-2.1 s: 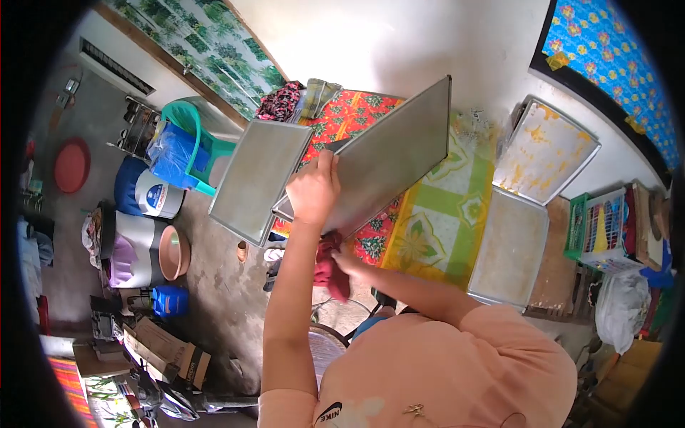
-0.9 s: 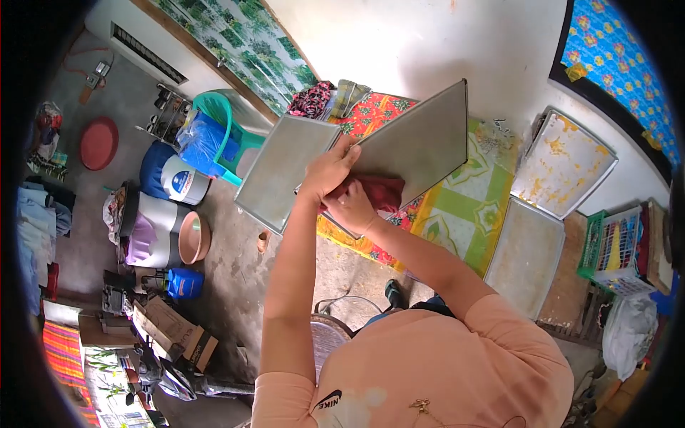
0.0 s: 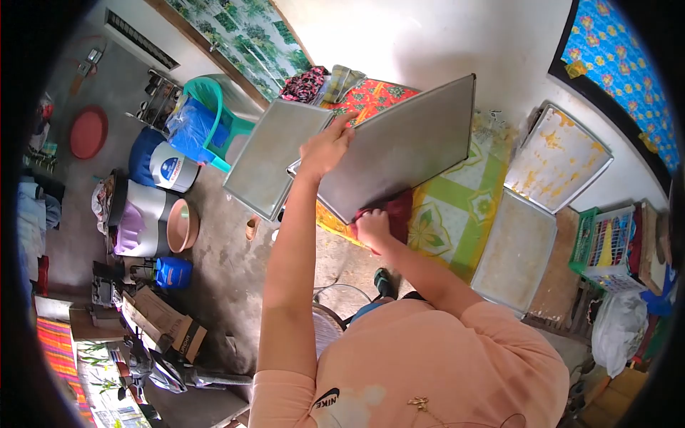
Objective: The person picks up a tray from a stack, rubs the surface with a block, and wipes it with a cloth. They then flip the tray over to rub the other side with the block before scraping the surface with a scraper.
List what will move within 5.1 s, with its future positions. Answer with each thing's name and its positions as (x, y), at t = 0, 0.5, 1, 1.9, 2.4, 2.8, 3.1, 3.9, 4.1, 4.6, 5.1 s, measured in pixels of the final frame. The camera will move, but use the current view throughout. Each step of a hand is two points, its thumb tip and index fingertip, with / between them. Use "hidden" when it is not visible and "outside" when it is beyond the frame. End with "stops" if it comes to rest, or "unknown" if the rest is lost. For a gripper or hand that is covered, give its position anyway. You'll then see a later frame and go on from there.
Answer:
metal baking tray: (394, 152) (406, 147) (393, 154) (393, 148) (398, 148) (409, 164) (434, 209) (410, 218) (413, 211) (405, 220) (408, 214)
dark red cloth: (393, 215) (382, 145) (444, 123) (377, 210) (353, 198) (420, 206) (507, 222) (436, 230) (401, 239) (463, 198) (371, 235)
left hand: (351, 130)/(351, 115) (360, 128)/(355, 128) (371, 143)/(355, 134) (360, 129)/(348, 133) (353, 127)/(354, 122) (358, 176)/(367, 161) (396, 258)/(411, 245) (407, 259)/(408, 248) (390, 238)/(410, 234) (356, 268)/(347, 253) (354, 271)/(351, 256)
right hand: (360, 227)/(364, 225) (372, 168)/(376, 133) (443, 118)/(460, 89) (389, 198)/(405, 194) (313, 212)/(310, 190) (432, 200)/(431, 182) (528, 211)/(529, 197) (445, 223)/(446, 199) (400, 250)/(401, 225) (448, 192)/(460, 172) (353, 250)/(349, 229)

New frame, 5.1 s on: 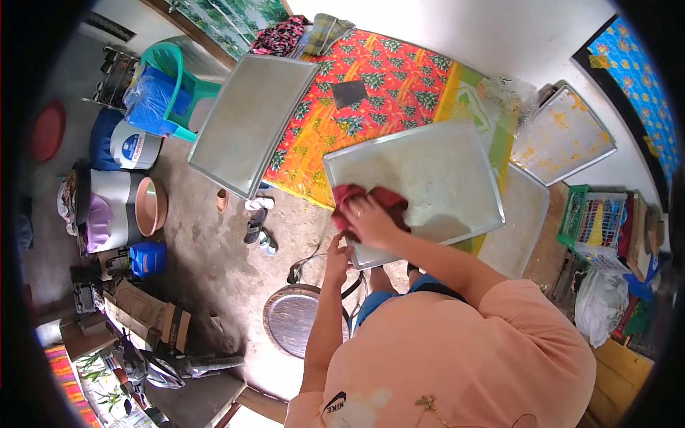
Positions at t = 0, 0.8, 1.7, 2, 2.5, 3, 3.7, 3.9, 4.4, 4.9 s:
metal baking tray: (415, 188) (409, 193) (259, 165) (239, 132) (248, 123) stops
dark red cloth: (368, 209) (491, 189) (355, 163) (333, 180) (353, 186) (361, 181) (446, 127) stops
left hand: (352, 251)/(346, 233) (352, 231)/(362, 227) (225, 235)/(236, 222) (218, 200)/(221, 195) (235, 178)/(224, 186) (230, 182)/(214, 184) (432, 243)/(431, 234) (494, 273)/(492, 265) (475, 254)/(463, 237) (475, 255)/(461, 249)
right hand: (351, 230)/(345, 206) (487, 185)/(495, 169) (345, 167)/(343, 141) (313, 187)/(305, 163) (329, 183)/(327, 162) (338, 182)/(337, 159) (466, 196)/(469, 183) (513, 222)/(524, 213) (519, 250)/(528, 249) (525, 255)/(524, 259)

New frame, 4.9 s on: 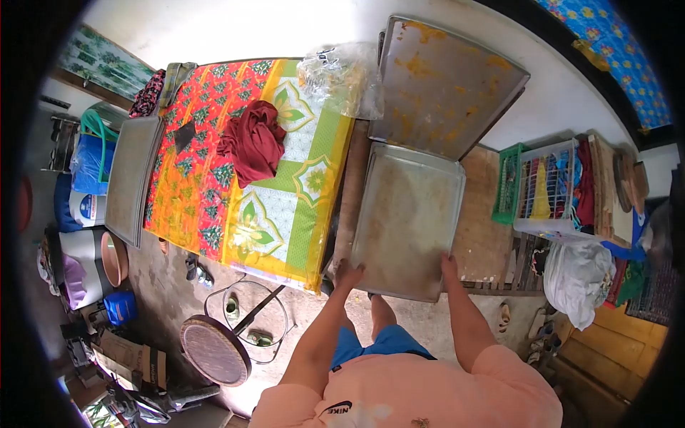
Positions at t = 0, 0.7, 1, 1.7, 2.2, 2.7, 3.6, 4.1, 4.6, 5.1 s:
stained metal baking tray: (408, 223) (419, 248) (411, 273) (207, 253) (201, 243) (214, 225) (204, 225) (209, 226) stops
dark red cloth: (254, 141) (254, 141) (254, 141) (254, 141) (249, 137) (252, 108) stops
dark square scraper: (184, 135) (184, 135) (184, 135) (184, 135) (184, 135) (184, 137) (225, 161) (195, 168) (206, 158) (193, 209)
left hand: (362, 265)/(346, 260) (373, 290)/(374, 287) (340, 311)/(329, 301) (175, 303)/(184, 308) (173, 295)/(178, 302) (189, 280)/(195, 281) (193, 286)/(176, 273) (199, 289)/(181, 276) (196, 285)/(178, 272) (196, 284)/(179, 271)
right hand: (443, 250)/(447, 255) (446, 239)/(466, 210) (432, 267)/(459, 246) (165, 202)/(184, 183) (243, 151)/(243, 130) (184, 136)/(197, 115) (222, 158)/(224, 129) (193, 177)/(190, 148) (204, 170)/(205, 136) (195, 223)/(191, 193)

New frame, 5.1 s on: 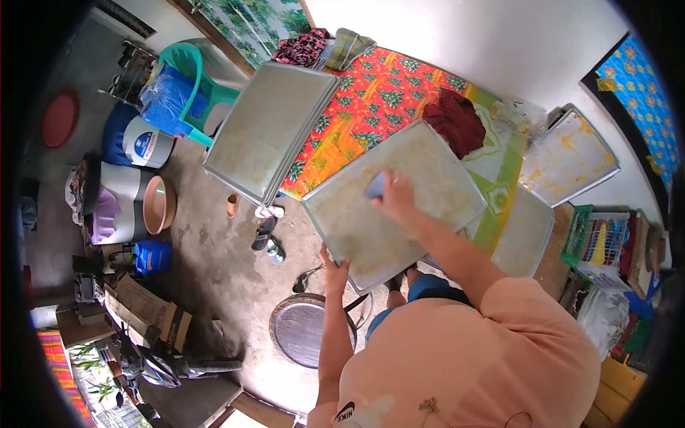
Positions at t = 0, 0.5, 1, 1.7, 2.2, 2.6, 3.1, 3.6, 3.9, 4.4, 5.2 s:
dark square scraper: (376, 186) (401, 193) (379, 213) (472, 182) (439, 194) (460, 162) (453, 146) (446, 127) (380, 157) (371, 147) (337, 161)
right hand: (378, 201)/(386, 170) (400, 203)/(413, 175) (384, 221)/(392, 192) (461, 194)/(483, 172) (431, 206)/(452, 180) (451, 170)/(476, 148) (449, 156)/(467, 133) (437, 136)/(458, 114) (381, 166)/(392, 137) (370, 163)/(372, 132) (340, 178)/(335, 145)

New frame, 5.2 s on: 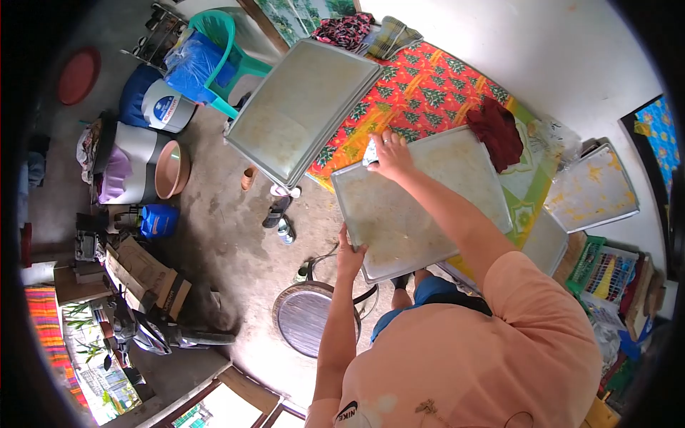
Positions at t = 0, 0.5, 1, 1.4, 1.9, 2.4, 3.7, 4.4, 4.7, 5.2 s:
dark square scraper: (371, 153) (345, 182) (374, 211) (428, 173) (403, 203) (377, 225) (376, 238) (389, 235) (386, 230) (396, 215)
left hand: (365, 247)/(343, 224) (364, 246)/(342, 221) (352, 237)/(344, 218) (354, 242)/(352, 231) (359, 253)/(358, 242) (359, 253)/(358, 243) (361, 249)/(360, 240) (362, 246)/(362, 237) stops
right hand: (371, 171)/(371, 136) (356, 195)/(345, 164) (381, 226)/(370, 192) (424, 187)/(440, 159) (401, 216)/(411, 188) (381, 238)/(377, 209) (384, 245)/(371, 219) (392, 241)/(394, 212) (390, 241)/(388, 214) (394, 233)/(396, 202)

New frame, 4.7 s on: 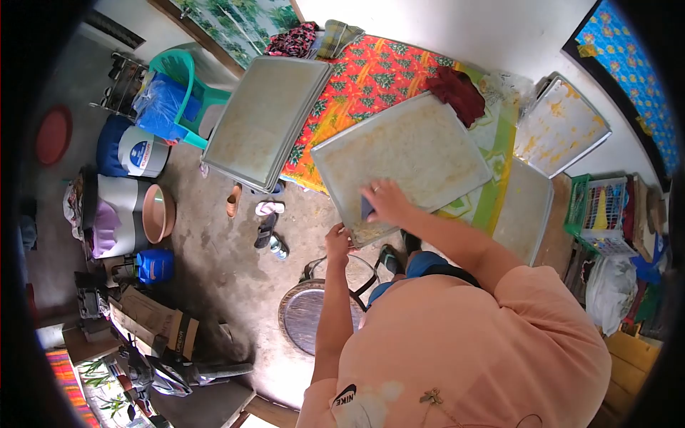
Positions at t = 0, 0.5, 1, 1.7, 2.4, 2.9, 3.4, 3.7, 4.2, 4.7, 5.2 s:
dark square scraper: (366, 207) (372, 189) (481, 152) (429, 180) (433, 185) (476, 154) (479, 159) (470, 156) (461, 155) (457, 161) (442, 179)
left hand: (348, 229)/(347, 223) (347, 226)/(346, 219) (349, 233)/(347, 226) (351, 232)/(348, 226) (351, 232)/(348, 226) (360, 234)/(350, 226) (363, 238)/(355, 232) (364, 238)/(356, 233) (363, 238)/(356, 233) (362, 237)/(357, 234) (412, 211)/(399, 201)
right hand: (372, 216)/(364, 190) (374, 208)/(369, 177) (471, 160)/(494, 138) (427, 176)/(439, 154) (440, 179)/(429, 165) (486, 149)/(483, 143) (468, 150)/(467, 142) (463, 159)/(462, 143) (458, 163)/(454, 151) (459, 171)/(452, 163) (441, 167)/(438, 160)

